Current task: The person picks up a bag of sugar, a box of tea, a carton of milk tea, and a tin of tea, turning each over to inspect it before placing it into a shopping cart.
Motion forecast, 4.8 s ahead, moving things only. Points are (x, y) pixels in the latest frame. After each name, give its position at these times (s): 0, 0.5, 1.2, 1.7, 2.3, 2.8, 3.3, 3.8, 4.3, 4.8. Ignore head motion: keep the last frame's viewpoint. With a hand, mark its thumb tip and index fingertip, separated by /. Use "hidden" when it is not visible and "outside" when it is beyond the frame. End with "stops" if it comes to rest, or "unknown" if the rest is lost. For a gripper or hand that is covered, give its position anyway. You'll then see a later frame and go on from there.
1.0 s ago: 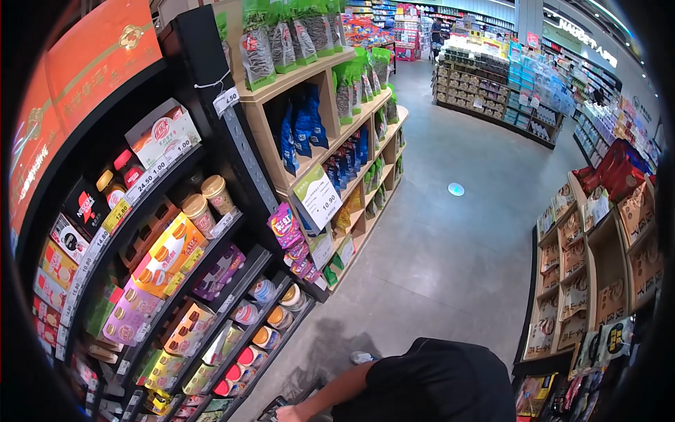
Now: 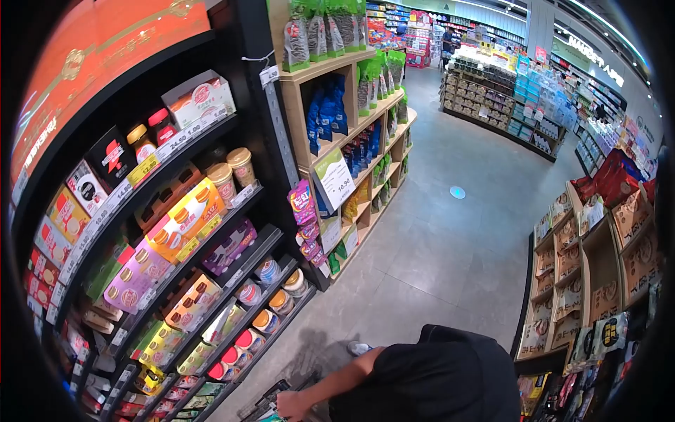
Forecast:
purple milk tea carton: hidden outside outside outside outside outside (251, 420) (250, 393) (258, 373) (269, 352)
black wire shopping cart: (264, 409) outside outside stops
left hand: outside/(270, 420) outside outside outside outside outside outside outside (234, 413)/(228, 405) (239, 381)/(229, 374)
right hand: outside/(296, 415) (292, 416)/(293, 412) outside outside outside outside (255, 421)/(244, 417) (256, 398)/(248, 395) (268, 379)/(261, 373) (294, 319)/(287, 320)

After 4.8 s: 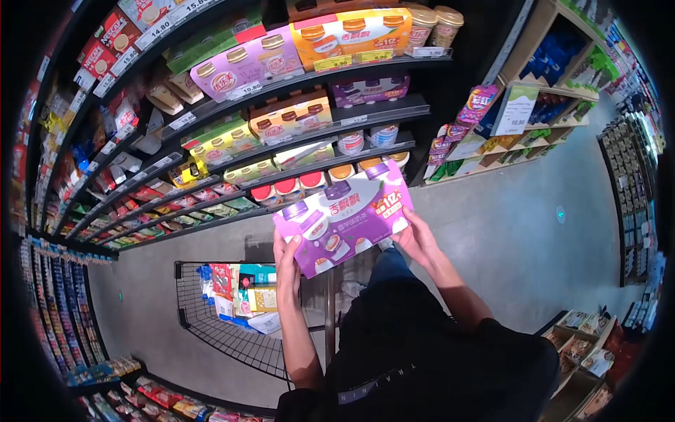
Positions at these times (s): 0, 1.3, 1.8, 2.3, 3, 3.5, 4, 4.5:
purple milk tea carton: (344, 218) (385, 127) (376, 98) (378, 103) (375, 97) stops
left hand: (297, 236)/(288, 219) (359, 127)/(348, 118) (354, 109)/(339, 96) (364, 116)/(345, 107) (354, 96)/(334, 103) (356, 94)/(331, 106) (350, 103)/(332, 112) (364, 192)/(358, 183)
right hand: (405, 209)/(394, 203) (420, 125)/(419, 123) (406, 96)/(410, 82) (401, 105)/(405, 96) (399, 89)/(405, 85) (398, 87)/(406, 85) (401, 93)/(411, 84) (389, 148)/(397, 124)

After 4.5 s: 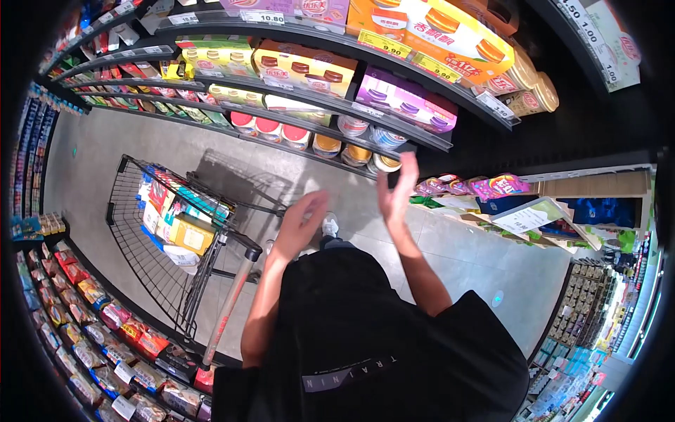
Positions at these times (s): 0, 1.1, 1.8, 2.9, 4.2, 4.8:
gold tea tin: (191, 233) (204, 232) (199, 231) (133, 245) (75, 183) (60, 178)
black wire shopping cart: (171, 232) (171, 232) (171, 232) (126, 223) (70, 200) (52, 191)
left hand: (325, 208)/(325, 192) (173, 233)/(170, 230) (181, 237)/(175, 225) (89, 251)/(100, 238) (49, 190)/(56, 182) (41, 185)/(46, 179)
right hand: (383, 172)/(408, 154) (189, 261)/(188, 260) (192, 265)/(186, 256) (182, 197)/(185, 186) (91, 155)/(92, 153) (70, 154)/(71, 152)

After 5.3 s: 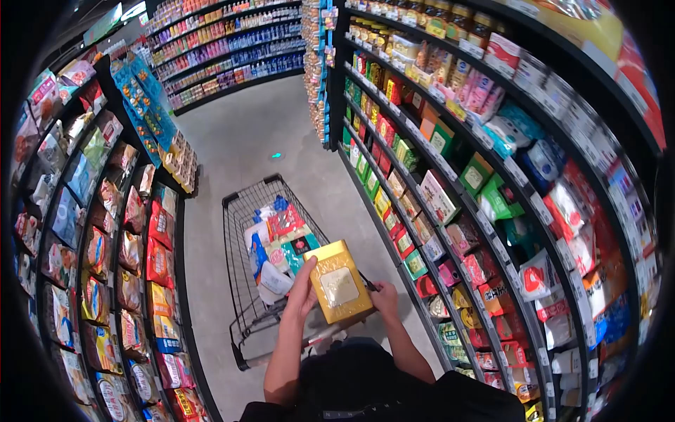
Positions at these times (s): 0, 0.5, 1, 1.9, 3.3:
gold tea tin: (337, 283) (316, 200) (307, 143) (345, 117) (387, 113)
black wire shopping cart: (278, 258) (271, 183) (273, 132) (291, 100) (291, 100)
left hand: (312, 260)/(324, 260) (295, 180)/(305, 185) (296, 123)/(308, 132) (344, 98)/(352, 109) (382, 104)/(388, 110)
right hand: (367, 289)/(371, 285) (335, 209)/(340, 207) (319, 160)/(322, 160) (344, 137)/(349, 139) (388, 111)/(393, 119)

